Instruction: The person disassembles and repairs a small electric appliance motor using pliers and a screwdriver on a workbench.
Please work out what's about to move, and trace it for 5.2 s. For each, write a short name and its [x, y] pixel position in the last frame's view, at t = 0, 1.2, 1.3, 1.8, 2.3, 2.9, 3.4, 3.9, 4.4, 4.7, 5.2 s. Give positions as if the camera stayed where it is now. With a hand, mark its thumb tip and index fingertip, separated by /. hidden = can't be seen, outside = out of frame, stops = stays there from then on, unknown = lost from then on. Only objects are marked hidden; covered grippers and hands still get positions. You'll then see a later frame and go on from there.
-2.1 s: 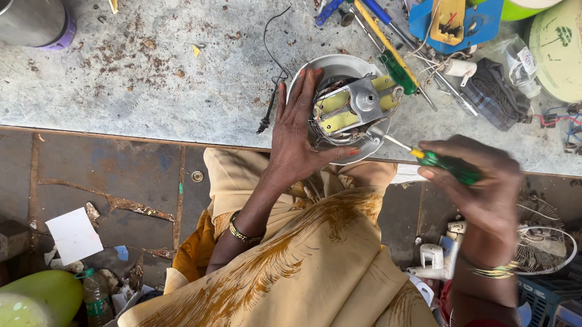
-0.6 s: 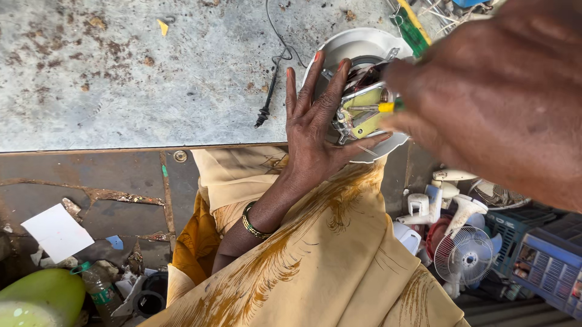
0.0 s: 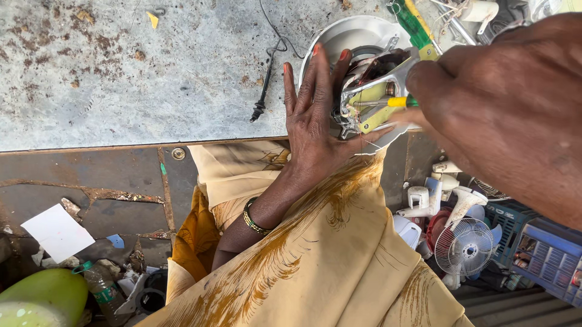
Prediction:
electric motor with yellow plates: [382, 94] [398, 97] [399, 101] [396, 102] [400, 107] [398, 108] [392, 104] [407, 116] [397, 118] [410, 108] [410, 108]
white plastic motor housing: [362, 80] [376, 88] [376, 89] [371, 86] [372, 90] [361, 92] [354, 85] [369, 99] [365, 103] [378, 92] [378, 92]
green screwdriver with yellow collar: [402, 102] [418, 127] [425, 139] [393, 151] [403, 151] [536, 182] [408, 159] [453, 102] [419, 84] [455, 88] [445, 197]
left hand: [389, 132]/[316, 52] [394, 137]/[363, 62] [394, 135]/[370, 64] [390, 134]/[373, 70] [392, 143]/[393, 67] [385, 146]/[370, 71] [382, 137]/[360, 67] [366, 146]/[360, 132] [359, 135]/[357, 135] [348, 134]/[340, 95] [374, 230]/[376, 206]
right hand: [426, 128]/[439, 83] [433, 141]/[437, 116] [440, 152]/[452, 135] [396, 164]/[409, 152] [403, 159]/[398, 156] [514, 175]/[522, 156] [427, 165]/[419, 153] [446, 104]/[452, 101] [417, 91]/[424, 84] [442, 89]/[453, 82] [438, 201]/[440, 188]

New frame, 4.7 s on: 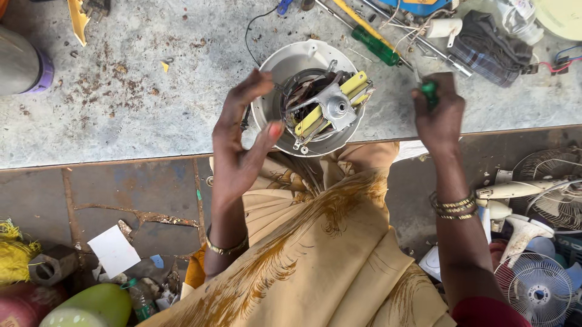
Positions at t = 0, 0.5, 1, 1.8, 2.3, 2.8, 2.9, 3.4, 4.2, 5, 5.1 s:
electric motor with yellow plates: [326, 107] [326, 107] [326, 107] [326, 107] [326, 107] [326, 107] [326, 107] [326, 107] [326, 107] [341, 93] [345, 91]
white plastic motor housing: [307, 97] [307, 97] [307, 97] [307, 97] [307, 97] [307, 97] [307, 97] [307, 97] [307, 97] [305, 82] [307, 81]
green screwdriver with yellow collar: [426, 89] [406, 186] [436, 157] [394, 175] [388, 179] [362, 188] [367, 185] [365, 193] [397, 158] [373, 161] [379, 159]
left hand: [282, 126]/[271, 96] [327, 215]/[321, 189] [335, 204]/[341, 187] [315, 203]/[323, 182] [315, 202]/[324, 181] [337, 200]/[344, 180] [346, 198]/[352, 173] [337, 185]/[353, 174] [307, 145]/[292, 140] [336, 140]/[303, 72] [348, 131]/[310, 72]
right hand: [414, 92]/[422, 84] [401, 191]/[399, 177] [412, 163]/[409, 152] [397, 186]/[395, 157] [391, 190]/[389, 162] [369, 200]/[365, 177] [368, 200]/[367, 175] [364, 207]/[361, 181] [407, 171]/[409, 150] [378, 171]/[381, 155] [381, 168]/[387, 153]

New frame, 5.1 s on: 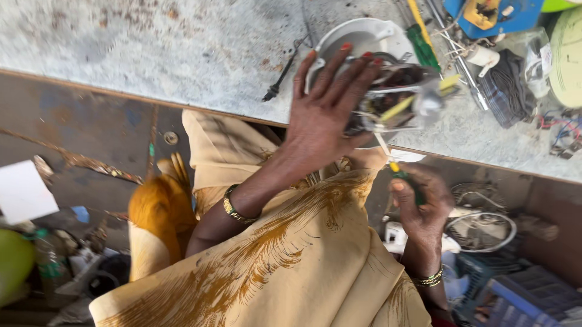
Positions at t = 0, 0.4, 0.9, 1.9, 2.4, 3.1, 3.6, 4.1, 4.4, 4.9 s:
electric motor with yellow plates: [400, 95] [422, 90] [434, 92] [400, 82] [391, 55] [397, 84] [404, 83] [396, 85] [394, 84] [390, 86]
white plastic motor housing: [366, 71] [353, 76] [360, 74] [377, 67] [384, 61] [397, 67] [408, 68] [392, 64] [387, 64] [382, 62]
green screwdriver with yellow collar: [397, 171] [407, 171] [419, 150] [475, 172] [473, 149] [432, 164] [414, 170] [420, 164] [413, 146] [403, 139]
left hand: [381, 135]/[373, 63] [400, 135]/[388, 75] [406, 138]/[396, 80] [371, 115]/[370, 38] [347, 107]/[344, 26] [342, 105]/[347, 1] [394, 124]/[367, 52] [388, 120]/[348, 59] [385, 123]/[342, 58] [384, 119]/[336, 59]
right hand: [397, 180]/[406, 167] [408, 184]/[419, 170] [421, 166]/[421, 151] [479, 180]/[481, 168] [481, 162]/[473, 147] [438, 175]/[439, 159] [418, 180]/[421, 164] [416, 171]/[431, 156] [410, 152]/[424, 141] [400, 141]/[412, 132]

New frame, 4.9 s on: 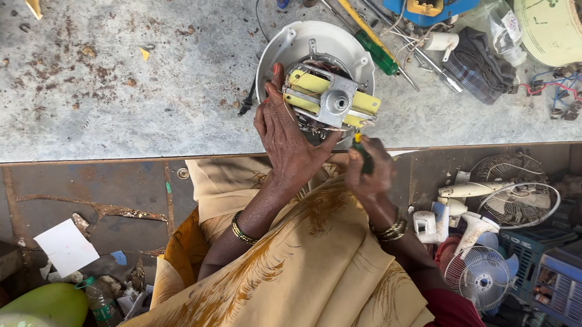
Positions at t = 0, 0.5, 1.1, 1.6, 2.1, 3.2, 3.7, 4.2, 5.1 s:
electric motor with yellow plates: [329, 100] [325, 94] [318, 87] [291, 67] [285, 63] [251, 53] outside outside outside
white plastic motor housing: [315, 80] [317, 80] [313, 75] [329, 101] [329, 101] [319, 72] outside outside outside
green screwdriver with yellow collar: [359, 145] [393, 133] [399, 155] [395, 159] [389, 159] [377, 158] [379, 158] [378, 160] [378, 163]
left hand: [340, 129]/[269, 89] [338, 127]/[261, 86] [333, 123]/[248, 72] [320, 114]/[242, 17] [299, 114]/[238, 20] [248, 89]/[201, 49] [231, 71]/[151, 26] [259, 16]/outside outside
right hand: [358, 148]/[365, 137] [401, 144]/[400, 127] [404, 163]/[406, 150] [403, 168]/[404, 152] [397, 167]/[396, 150] [385, 168]/[384, 153] [388, 167]/[386, 153] [387, 168]/[383, 155] [390, 169]/[382, 156]

